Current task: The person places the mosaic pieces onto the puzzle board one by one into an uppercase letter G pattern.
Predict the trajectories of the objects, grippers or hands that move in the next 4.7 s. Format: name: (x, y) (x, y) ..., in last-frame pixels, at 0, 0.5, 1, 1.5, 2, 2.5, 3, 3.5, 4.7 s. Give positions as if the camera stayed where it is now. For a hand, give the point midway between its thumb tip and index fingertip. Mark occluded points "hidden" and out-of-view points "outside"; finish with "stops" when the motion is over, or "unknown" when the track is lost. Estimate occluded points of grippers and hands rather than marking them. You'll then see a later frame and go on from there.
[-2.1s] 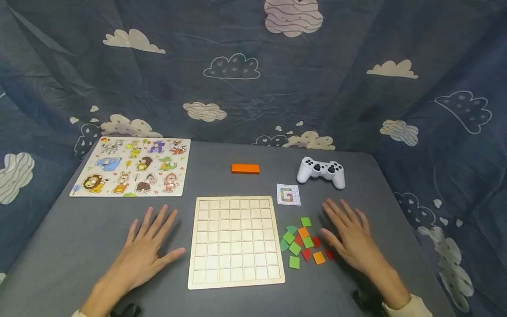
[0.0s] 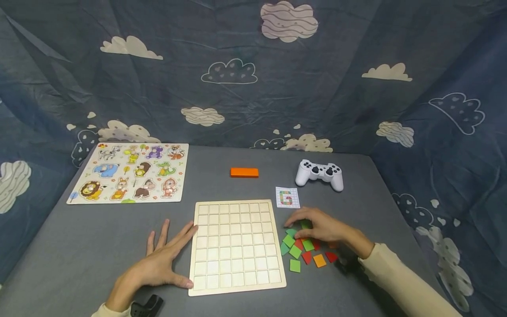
dark green quarter-circle tile: (291, 232) (291, 232) (290, 231) (291, 228) (289, 225) (281, 221) (261, 218) (235, 216) (213, 221)
right hand: (296, 231) (295, 233) (293, 231) (294, 228) (296, 224) (287, 219) (268, 216) (242, 212) (219, 217)

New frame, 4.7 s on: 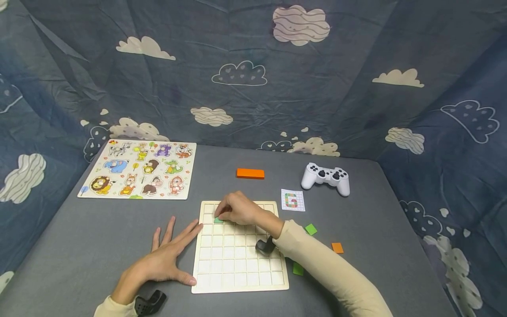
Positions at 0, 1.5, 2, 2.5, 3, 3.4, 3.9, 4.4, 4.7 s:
right hand: (225, 217) (259, 227) (306, 226) (320, 227) (317, 229) (316, 230) (317, 230) (319, 228) (315, 224)

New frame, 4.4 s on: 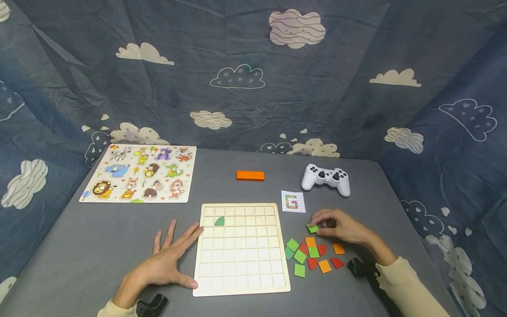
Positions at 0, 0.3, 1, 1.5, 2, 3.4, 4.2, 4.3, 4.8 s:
light green square tile: (312, 228) (309, 223) (288, 218) (269, 217) (252, 220) (233, 221) stops
right hand: (319, 229) (316, 224) (295, 221) (276, 220) (259, 222) (240, 223) stops

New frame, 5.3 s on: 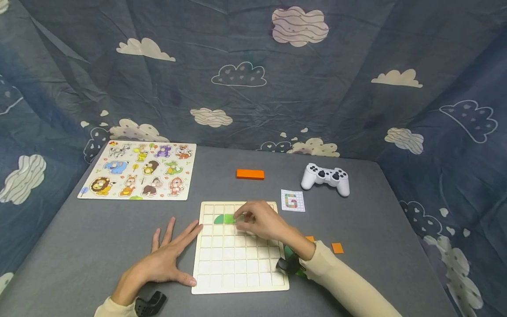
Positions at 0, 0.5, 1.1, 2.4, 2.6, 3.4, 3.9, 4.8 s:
right hand: (243, 222) (267, 230) (300, 233) (339, 239) (343, 241) (344, 246) (342, 245) (340, 242)

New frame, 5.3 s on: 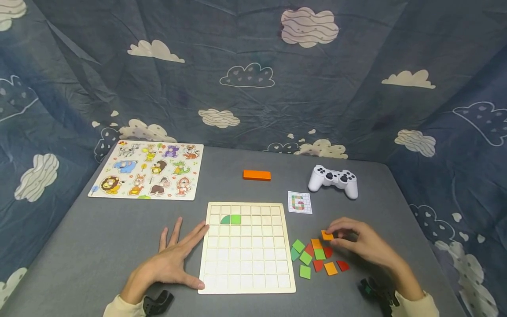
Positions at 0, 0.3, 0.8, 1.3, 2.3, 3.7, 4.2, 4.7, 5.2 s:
orange square tile: (327, 235) (314, 228) (294, 223) (277, 221) (248, 221) stops
right hand: (334, 236) (323, 230) (302, 225) (284, 223) (256, 220) (254, 220) (257, 219) (270, 223) (287, 228)

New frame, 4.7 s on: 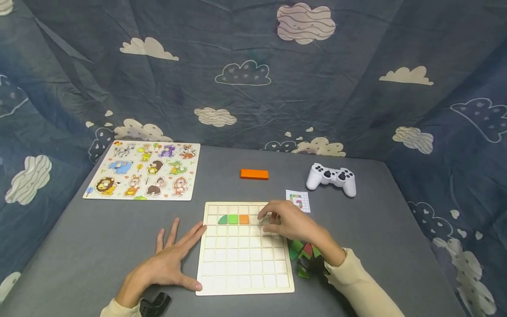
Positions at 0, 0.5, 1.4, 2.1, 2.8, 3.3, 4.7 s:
dark green quarter-circle tile: (292, 254) (292, 254) (292, 254) (292, 254) (292, 254) (293, 253) (291, 236)
right hand: (268, 223) (285, 228) (317, 243) (302, 251) (298, 253) (298, 252) (295, 237)

